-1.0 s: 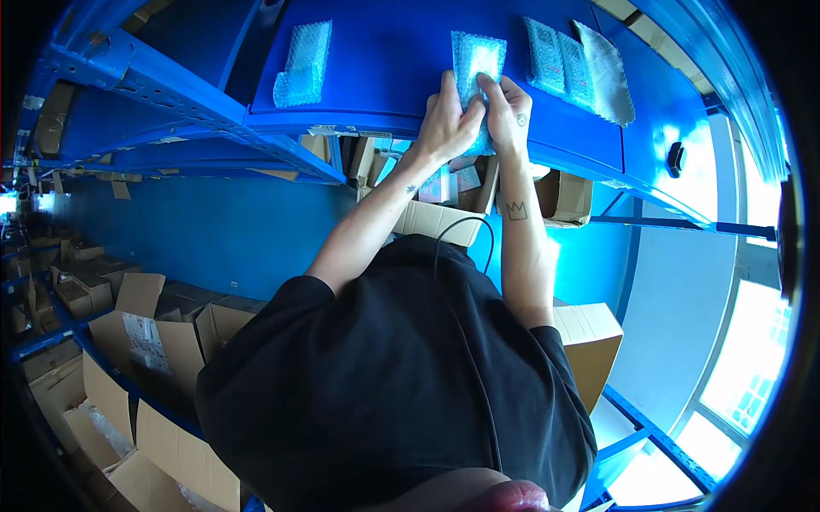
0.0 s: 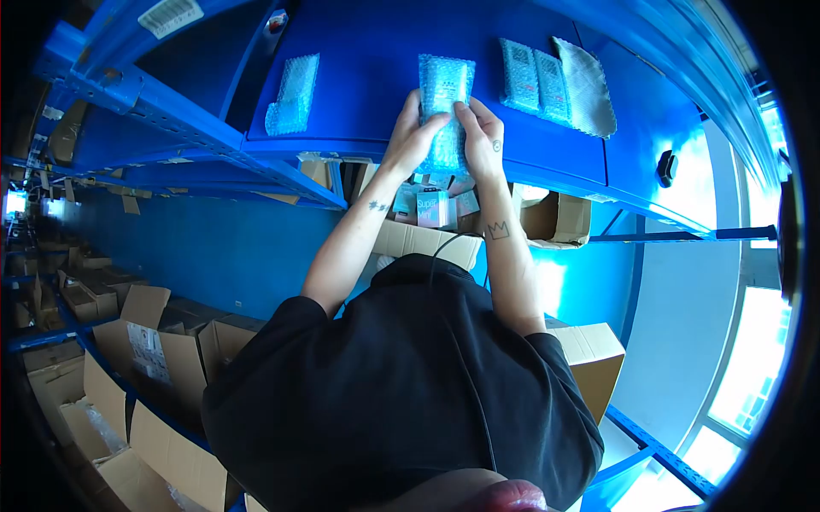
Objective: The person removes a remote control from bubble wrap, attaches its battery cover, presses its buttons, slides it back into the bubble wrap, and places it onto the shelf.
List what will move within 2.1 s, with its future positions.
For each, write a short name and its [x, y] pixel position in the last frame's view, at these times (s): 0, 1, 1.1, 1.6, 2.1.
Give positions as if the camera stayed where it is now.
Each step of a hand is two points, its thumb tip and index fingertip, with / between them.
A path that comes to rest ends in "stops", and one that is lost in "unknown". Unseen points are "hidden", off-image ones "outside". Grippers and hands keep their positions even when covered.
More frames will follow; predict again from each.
bubble-wrapped remote control: [443, 113] [601, 82] [603, 84] [607, 82] [555, 60]
left hand: [441, 115]/[442, 95] [502, 68]/[480, 45] [502, 65]/[480, 46] [523, 96]/[516, 71] [319, 86]/[303, 68]
right hand: [461, 105]/[447, 106] [587, 144]/[579, 141] [585, 145]/[578, 143] [710, 292]/[712, 279] [634, 406]/[644, 389]

